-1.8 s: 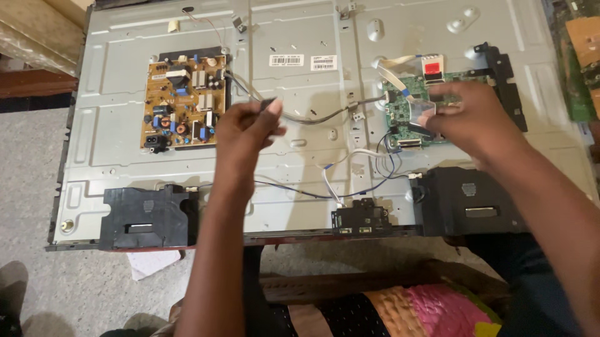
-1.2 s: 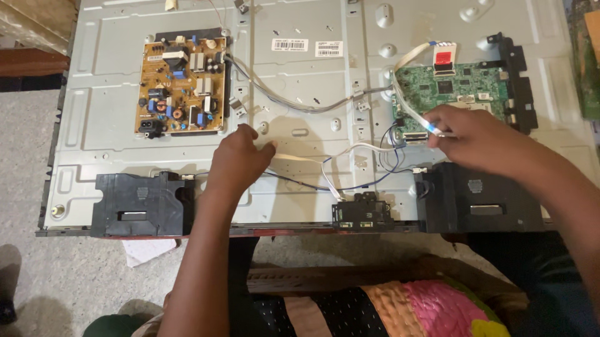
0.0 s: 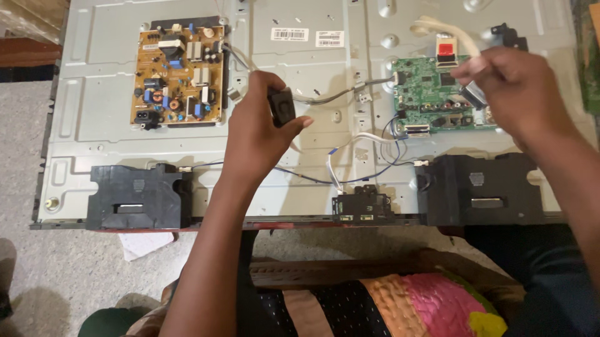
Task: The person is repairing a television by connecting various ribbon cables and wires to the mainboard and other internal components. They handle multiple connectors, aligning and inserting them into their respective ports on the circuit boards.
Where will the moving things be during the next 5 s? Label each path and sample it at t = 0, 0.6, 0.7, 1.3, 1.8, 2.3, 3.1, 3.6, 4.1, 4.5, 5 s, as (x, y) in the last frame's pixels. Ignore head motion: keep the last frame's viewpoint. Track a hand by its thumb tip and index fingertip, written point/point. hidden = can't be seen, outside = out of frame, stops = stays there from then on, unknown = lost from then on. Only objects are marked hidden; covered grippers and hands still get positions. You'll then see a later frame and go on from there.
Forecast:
small black module with thin ribbon lead: (281, 106) (233, 103) (239, 101) (257, 114) stops
wide white ribbon cable with black connector: (472, 51) (463, 63) (462, 59) (440, 69) (425, 80) (397, 95) (401, 96) (408, 100) stops
wire harness with white plug: (416, 131) (396, 151) (389, 107) (400, 115) (416, 140) (413, 144) (412, 138) (410, 130) stops
left hand: (309, 123)/(276, 91) (263, 100)/(230, 81) (269, 95)/(235, 77) (359, 126)/(348, 110) (393, 153)/(401, 141) (390, 158)/(393, 151) (391, 151)/(396, 140) (389, 150)/(395, 137) (388, 152)/(390, 144) (389, 152)/(396, 139) (387, 148)/(390, 145)
right hand: (472, 66)/(462, 76) (473, 86)/(471, 91) (471, 82)/(468, 86) (451, 88)/(448, 88) (437, 98)/(440, 93) (409, 135)/(414, 119) (411, 126)/(417, 121) (422, 125)/(421, 120) (422, 127)/(422, 121) (420, 130)/(422, 125) (417, 129)/(422, 124)

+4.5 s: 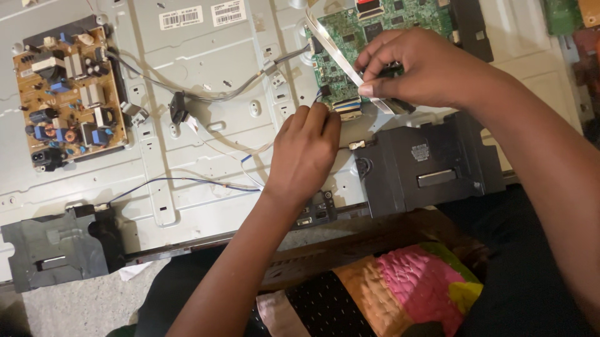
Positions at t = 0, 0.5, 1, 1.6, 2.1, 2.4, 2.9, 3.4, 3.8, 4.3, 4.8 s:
small black module with thin ribbon lead: (177, 107) (177, 107) (177, 107) (177, 107) (177, 107) (177, 107) (177, 107) (195, 97) (221, 83) (228, 79) (269, 94)
wide white ribbon cable with black connector: (343, 64) (342, 62) (341, 61) (346, 65) (344, 67) (344, 64) (342, 58) (336, 63) (340, 59) (359, 53) (364, 108)
wire harness with white plug: (348, 108) (346, 105) (345, 103) (349, 104) (351, 106) (353, 102) (352, 99) (359, 105) (364, 110) (364, 110) hidden
left hand: (328, 135)/(334, 117) (327, 129)/(329, 125) (327, 126)/(329, 122) (325, 124)/(326, 126) (346, 116)/(340, 104) (350, 110)/(342, 106) (344, 125)/(345, 114) (207, 101)/(163, 105) (209, 132)/(192, 90) (174, 128)/(213, 110) (247, 125)/(276, 105)
right hand: (364, 96)/(368, 86) (360, 97)/(367, 85) (362, 95)/(367, 83) (364, 96)/(371, 83) (363, 98)/(368, 86) (362, 94)/(366, 82) (362, 92)/(367, 79) (373, 107)/(367, 101) (373, 109)/(374, 93) (428, 125)/(424, 104) (354, 56)/(346, 38)

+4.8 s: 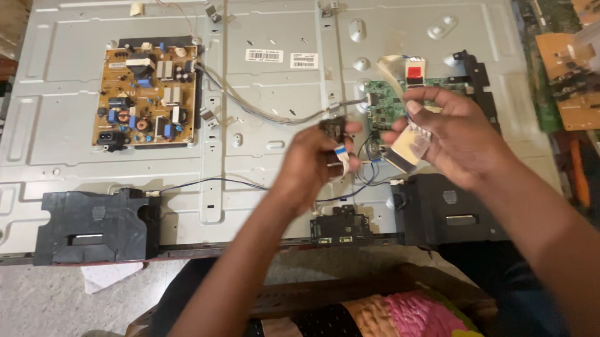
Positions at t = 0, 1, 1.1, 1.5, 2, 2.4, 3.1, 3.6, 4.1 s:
small black module with thin ribbon lead: (333, 130) (321, 123) (321, 124) (328, 129) (338, 134) (341, 130) (342, 140) (343, 140) (348, 146)
wide white ribbon cable with black connector: (411, 140) (403, 112) (396, 114) (406, 107) (387, 119) (385, 118) (384, 120) (386, 120) (391, 119)
left hand: (340, 133)/(356, 127) (299, 113)/(332, 113) (298, 110)/(336, 112) (308, 113)/(349, 116) (319, 115)/(354, 115) (329, 113)/(355, 104) (336, 120)/(346, 140) (342, 123)/(349, 145) (342, 123)/(354, 143)
right hand: (412, 107)/(404, 99) (371, 127)/(359, 111) (366, 132)/(354, 125) (390, 115)/(381, 125) (366, 136)/(365, 130) (367, 134)/(364, 128) (364, 138)/(365, 131) (369, 137)/(368, 127) (374, 137)/(374, 128)

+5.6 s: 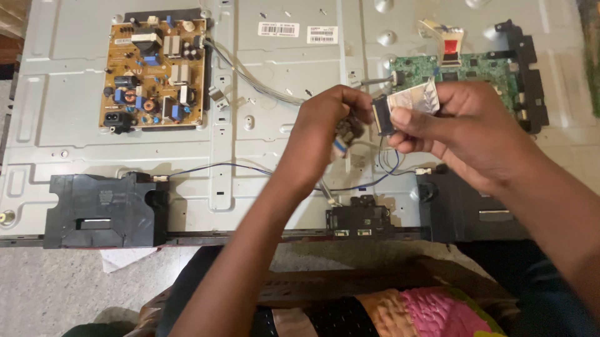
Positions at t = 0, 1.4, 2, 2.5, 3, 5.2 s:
small black module with thin ribbon lead: (349, 129) (367, 147) (283, 150) (229, 152) stops
wide white ribbon cable with black connector: (416, 98) (419, 99) (424, 98) (360, 81) (352, 52) hidden
left hand: (358, 94)/(374, 109) (384, 155)/(368, 148) (244, 119)/(221, 102) (262, 147)/(236, 151) (250, 110)/(228, 108) unknown
right hand: (401, 116)/(394, 114) (393, 148)/(399, 149) (403, 151)/(404, 149) (321, 102)/(319, 102) (304, 66)/(304, 68) (486, 153)/(482, 127)

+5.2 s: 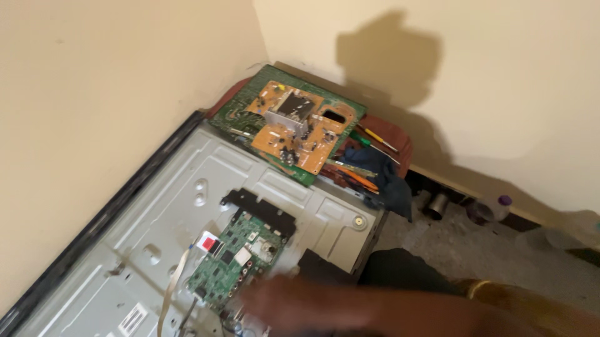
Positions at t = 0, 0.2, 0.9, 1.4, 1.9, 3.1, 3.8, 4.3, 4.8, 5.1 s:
wide white ribbon cable with black connector: hidden hidden (140, 322) outside outside outside (201, 316) (184, 326) (189, 336) outside
long narrow green circuit strip: hidden hidden (278, 185) outside outside outside outside outside outside outside
orange circuit board with metal heatsink: (298, 124) (298, 124) (270, 139) (166, 268) stops
right hand: (262, 289)/(248, 278) (316, 188)/(313, 172) (285, 197)/(283, 199) (250, 316)/(241, 306) outside outside (204, 328)/(206, 327) (185, 336)/(184, 335) outside outside

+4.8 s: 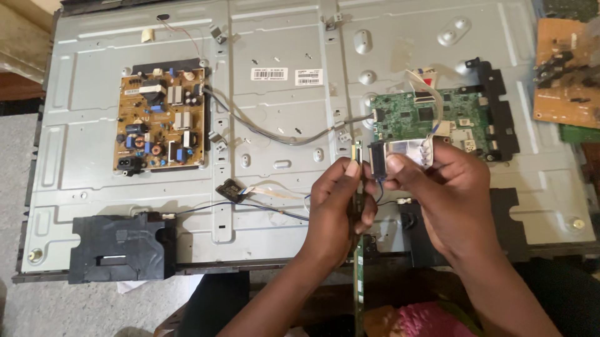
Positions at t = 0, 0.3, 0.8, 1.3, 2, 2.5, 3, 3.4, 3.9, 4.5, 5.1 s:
wide white ribbon cable with black connector: (415, 153) (410, 153) (413, 152) (434, 149) (418, 160) (418, 161) (420, 158) (420, 161) (417, 164) (396, 176) (377, 184)
long narrow green circuit strip: (359, 245) (354, 243) (370, 234) (360, 236) (376, 238) (373, 242) (373, 240) (377, 245) (374, 250) (335, 215) (341, 215)
left hand: (351, 164)/(368, 177) (358, 164)/(371, 166) (360, 166)/(368, 162) (358, 166)/(364, 158) (358, 168)/(364, 162) (359, 172)/(363, 166) (359, 170)/(363, 166) (359, 174)/(360, 179) (359, 180)/(355, 184) (303, 121)/(312, 134) (285, 119)/(294, 125)
right hand: (397, 162)/(393, 152) (388, 164)/(390, 151) (390, 162)/(392, 150) (404, 162)/(402, 155) (384, 171)/(388, 138) (382, 172)/(386, 140) (384, 169)/(388, 136) (380, 175)/(383, 142) (376, 180)/(376, 153) (369, 208)/(359, 193) (362, 245)/(356, 243)

